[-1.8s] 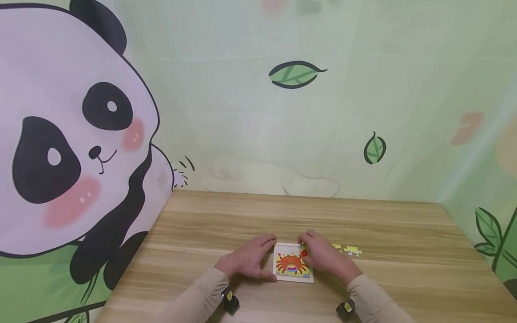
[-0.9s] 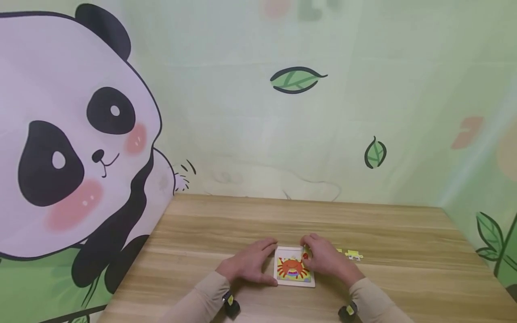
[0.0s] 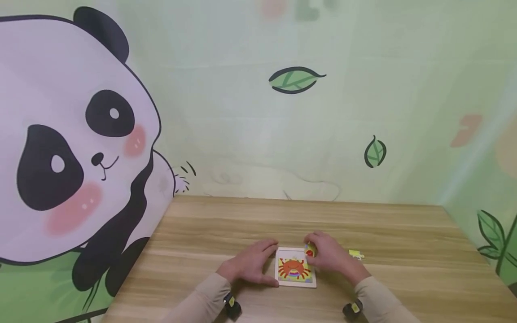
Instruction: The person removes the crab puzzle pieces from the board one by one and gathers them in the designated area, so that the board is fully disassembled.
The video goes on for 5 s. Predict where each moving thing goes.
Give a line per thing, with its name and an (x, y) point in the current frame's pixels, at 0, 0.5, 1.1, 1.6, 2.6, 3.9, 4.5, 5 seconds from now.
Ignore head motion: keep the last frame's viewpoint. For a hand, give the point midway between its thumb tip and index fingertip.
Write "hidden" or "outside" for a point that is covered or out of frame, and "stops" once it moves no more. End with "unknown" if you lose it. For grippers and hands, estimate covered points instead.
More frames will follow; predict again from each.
yellow puzzle piece with red crab claw: (310, 250) (312, 247) (317, 242) (325, 240) (342, 239) (360, 245) (364, 247) (368, 249)
right hand: (299, 244) (301, 241) (305, 237) (313, 234) (327, 232) (344, 239) (348, 241) (351, 243)

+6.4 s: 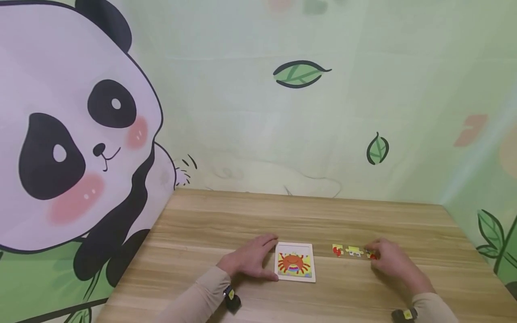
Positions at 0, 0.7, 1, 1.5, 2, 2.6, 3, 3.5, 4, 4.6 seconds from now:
right hand: (357, 248) (355, 246) (343, 240) (322, 234) (304, 236) (290, 242) (284, 246) (280, 247) stops

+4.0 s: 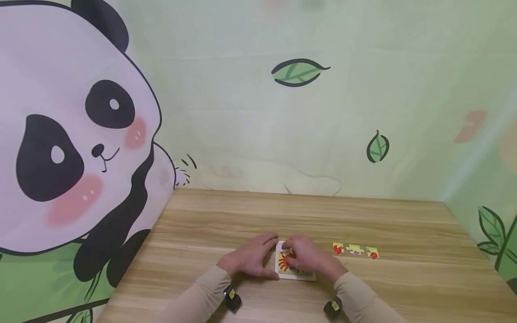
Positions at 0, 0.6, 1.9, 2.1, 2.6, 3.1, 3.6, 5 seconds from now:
yellow puzzle piece with crab legs: (284, 257) (284, 258) (284, 257) (285, 256) (285, 255) (286, 256) (286, 253) (310, 248)
right hand: (279, 248) (279, 250) (278, 250) (278, 250) (280, 250) (280, 250) (280, 248) (299, 241)

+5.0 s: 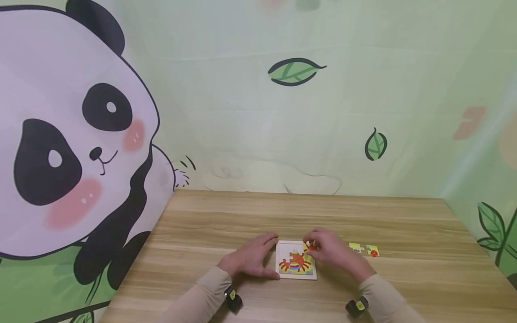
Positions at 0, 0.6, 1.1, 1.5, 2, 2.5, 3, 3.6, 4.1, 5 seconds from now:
yellow puzzle piece with crab legs: (310, 247) (323, 247) (331, 250) (337, 254) (343, 258) (343, 260) (341, 261) (341, 261) (340, 261) hidden
right hand: (299, 241) (311, 241) (320, 244) (325, 248) (331, 251) (331, 255) (330, 256) (331, 257) (330, 254) (313, 245)

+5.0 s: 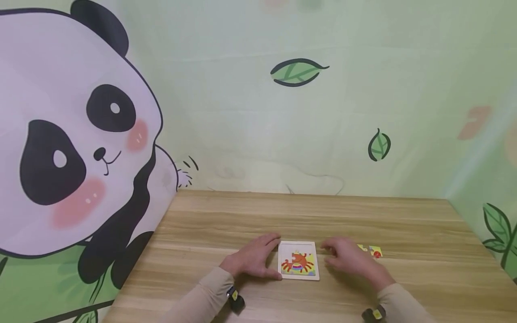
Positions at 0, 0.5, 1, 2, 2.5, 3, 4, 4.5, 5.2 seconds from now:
right hand: (315, 246) (302, 246) (296, 246) (289, 250) stops

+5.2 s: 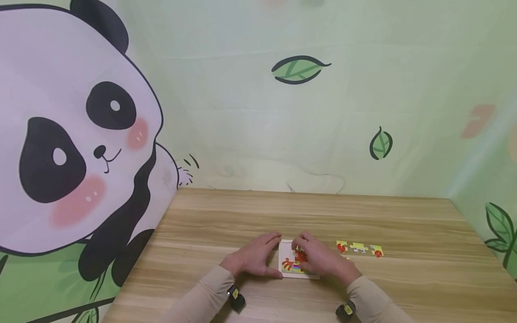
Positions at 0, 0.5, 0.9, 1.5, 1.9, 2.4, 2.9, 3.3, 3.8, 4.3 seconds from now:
orange puzzle piece with crab face: (300, 255) (300, 255) (300, 254) (301, 253) (303, 252) (310, 248) (321, 244) (331, 247) (341, 249) (350, 252)
right hand: (290, 249) (290, 250) (290, 249) (291, 248) (291, 246) (298, 242) (309, 239) (318, 240) (327, 244) (335, 247)

